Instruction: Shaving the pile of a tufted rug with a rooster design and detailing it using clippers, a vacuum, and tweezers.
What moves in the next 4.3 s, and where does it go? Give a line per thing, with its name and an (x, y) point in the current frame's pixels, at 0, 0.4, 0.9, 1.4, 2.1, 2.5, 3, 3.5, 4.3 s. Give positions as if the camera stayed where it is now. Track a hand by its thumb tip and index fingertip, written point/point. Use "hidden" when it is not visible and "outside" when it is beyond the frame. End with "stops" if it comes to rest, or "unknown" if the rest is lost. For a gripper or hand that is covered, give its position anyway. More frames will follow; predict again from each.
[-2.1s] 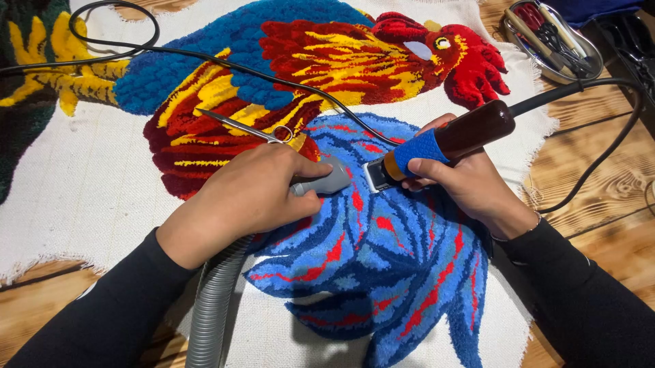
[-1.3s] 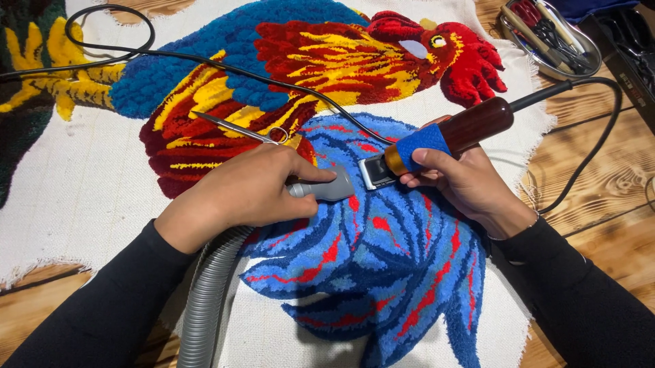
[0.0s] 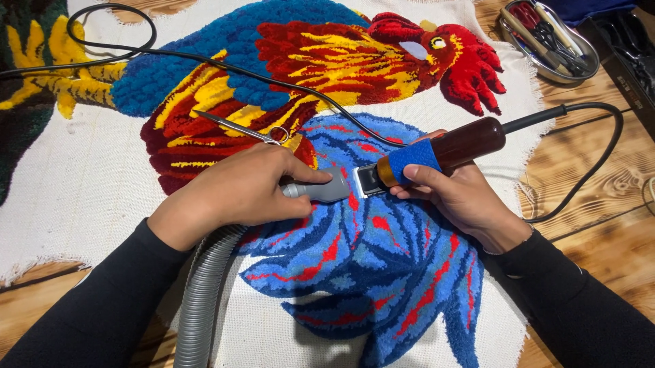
dark red electric clippers with blue grip: (432, 156) (458, 139) (455, 139) (466, 130) (442, 142) (439, 148) (431, 150) (441, 145) (422, 148)
gray vacuum nozzle with ribbed hose: (322, 188) (335, 181) (323, 161) (352, 225) (326, 180) (327, 186) (326, 189) (322, 184) (315, 184)
left hand: (306, 211)/(328, 176) (321, 201)/(339, 171) (316, 181)/(328, 150) (347, 247)/(362, 216) (313, 204)/(326, 170) (312, 210)/(332, 174) (307, 211)/(335, 174) (303, 211)/(332, 173) (301, 210)/(324, 173)
right hand: (409, 170)/(409, 148) (434, 152)/(436, 133) (436, 144)/(432, 149) (448, 131)/(440, 132) (414, 152)/(417, 151) (408, 161)/(409, 158) (403, 161)/(403, 158) (412, 155)/(413, 152) (393, 160)/(394, 153)

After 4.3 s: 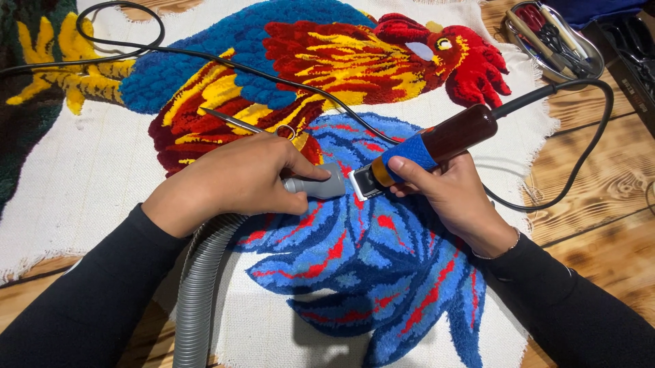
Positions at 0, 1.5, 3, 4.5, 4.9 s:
dark red electric clippers with blue grip: (426, 149) (426, 125) (425, 117) (483, 118) (482, 118)
gray vacuum nozzle with ribbed hose: (319, 184) (317, 167) (309, 162) (364, 202) (358, 195)
left hand: (304, 209)/(328, 173) (302, 188)/(322, 154) (294, 185)/(315, 152) (357, 225)/(364, 193) (352, 218)/(353, 191)
right hand: (397, 161)/(397, 155) (398, 137)/(400, 130) (395, 129)/(397, 121) (459, 123)/(460, 131) (459, 122)/(459, 124)

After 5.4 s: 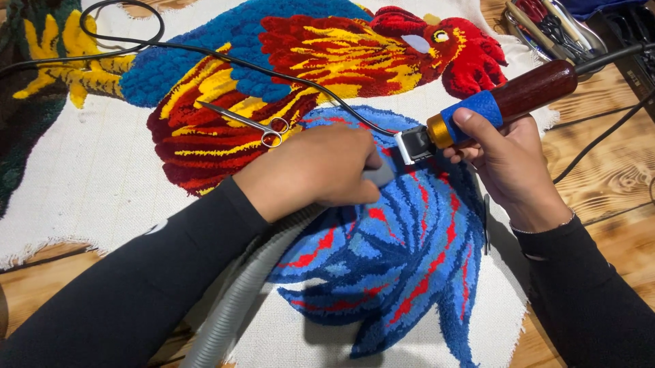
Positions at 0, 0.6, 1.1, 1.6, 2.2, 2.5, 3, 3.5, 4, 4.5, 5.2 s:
dark red electric clippers with blue grip: (487, 109) (496, 109) (498, 117) (486, 126) (369, 105) (344, 112) (342, 110) (335, 121) (332, 116) (334, 124) (339, 119)
gray vacuum nozzle with ribbed hose: (376, 175) (378, 210) (390, 274) (387, 284) (328, 214) stops
left hand: (370, 198)/(373, 171) (371, 233)/(376, 203) (373, 302)/(402, 274) (365, 316)/(392, 282) (316, 235)/(331, 200) (321, 236)/(334, 200) stops
right hand: (463, 114)/(462, 119) (473, 109)/(467, 115) (486, 116)/(477, 123) (457, 146)/(460, 132) (367, 135)/(353, 103) (351, 144)/(325, 111) (354, 140)/(324, 109) (349, 153)/(314, 123) (347, 148)/(309, 112) (349, 156)/(312, 127) (351, 154)/(318, 123)

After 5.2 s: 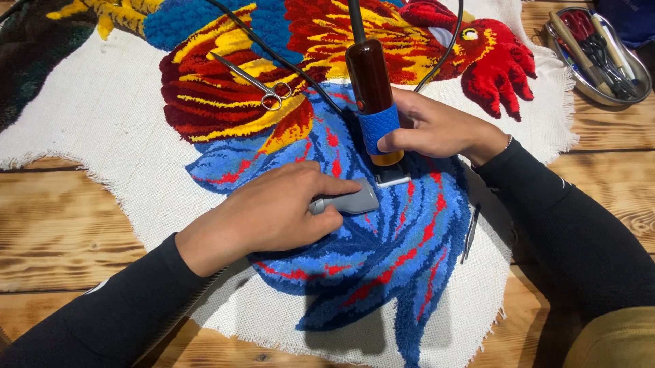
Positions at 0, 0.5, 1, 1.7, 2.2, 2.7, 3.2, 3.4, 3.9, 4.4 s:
dark red electric clippers with blue grip: (378, 110) (379, 102) (380, 112) (386, 113) (391, 114) (391, 121) (399, 121) (401, 124) (398, 139) (405, 134)
gray vacuum nozzle with ribbed hose: (352, 199) (352, 200) (351, 200) (349, 202) (351, 206) (351, 209) (350, 211) (351, 212) (349, 215) (346, 215)
left hand: (336, 219)/(355, 188) (335, 219)/(354, 189) (334, 219)/(355, 190) (333, 220)/(352, 191) (335, 223)/(357, 194) (334, 225)/(359, 194) (332, 227)/(360, 197) (332, 228)/(360, 198) (331, 229)/(358, 200) (327, 231)/(357, 199)
right hand: (383, 147)/(356, 111) (387, 140)/(363, 97) (386, 149)/(359, 110) (392, 150)/(370, 106) (392, 148)/(374, 110) (392, 156)/(376, 112) (395, 156)/(384, 116) (397, 160)/(384, 120) (395, 174)/(379, 137) (399, 171)/(387, 136)

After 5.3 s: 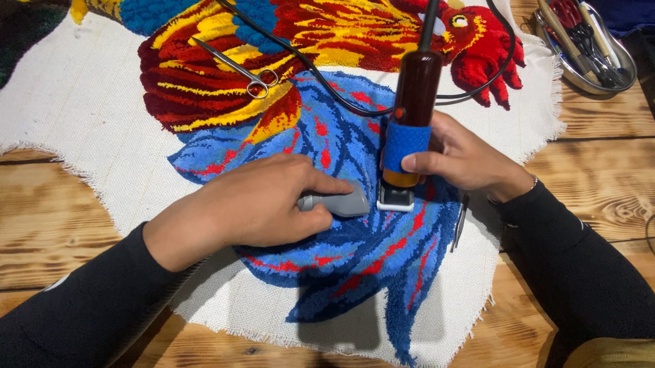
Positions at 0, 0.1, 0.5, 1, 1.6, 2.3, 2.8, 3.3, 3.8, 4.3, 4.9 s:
dark red electric clippers with blue grip: (410, 128) (430, 105) (471, 71) (473, 70) (455, 63) (366, 83) (363, 84) (358, 66) (403, 55) (411, 86) (390, 96)
gray vacuum nozzle with ribbed hose: (343, 202) (346, 183) (361, 213) (365, 218) (361, 221) (322, 209) (319, 208) (305, 195) (318, 157) (309, 181) (292, 177)
left hand: (323, 220)/(356, 189) (330, 195)/(356, 168) (350, 225)/(362, 201) (349, 232)/(368, 220) (345, 236)/(369, 227) (301, 232)/(329, 196) (299, 231)/(322, 198) (290, 217)/(310, 178) (307, 175)/(322, 142) (294, 202)/(322, 168) (283, 198)/(302, 163)
right hand: (406, 164)/(392, 126) (422, 137)/(415, 113) (465, 85)/(456, 82) (458, 79)/(455, 78) (437, 74)/(437, 65) (348, 120)/(351, 100) (350, 123)/(343, 85) (336, 104)/(344, 59) (378, 75)/(392, 37) (387, 116)/(405, 69) (368, 121)/(377, 102)

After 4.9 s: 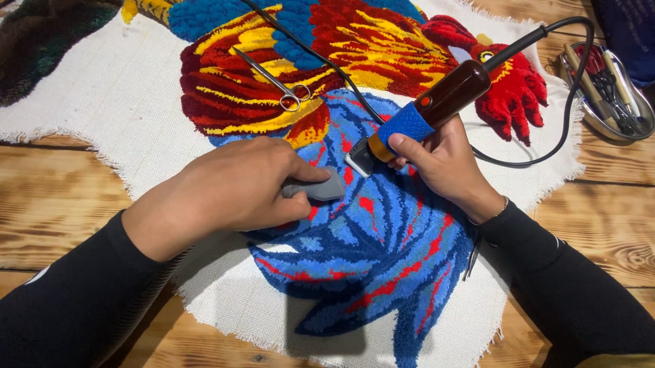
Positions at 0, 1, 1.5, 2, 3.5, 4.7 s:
dark red electric clippers with blue grip: (418, 118) (407, 115) (407, 114) (409, 112) (393, 128) (398, 122)
gray vacuum nozzle with ribbed hose: (319, 187) (315, 193) (315, 193) (316, 193) (305, 200) (308, 210)
left hand: (309, 206)/(329, 174) (305, 213)/(326, 183) (305, 213)/(326, 182) (304, 214)/(325, 179) (289, 217)/(317, 188) (288, 234)/(318, 200)
right hand: (395, 139)/(403, 122) (387, 136)/(398, 112) (388, 133)/(399, 105) (390, 133)/(403, 105) (374, 149)/(386, 119) (379, 144)/(391, 114)

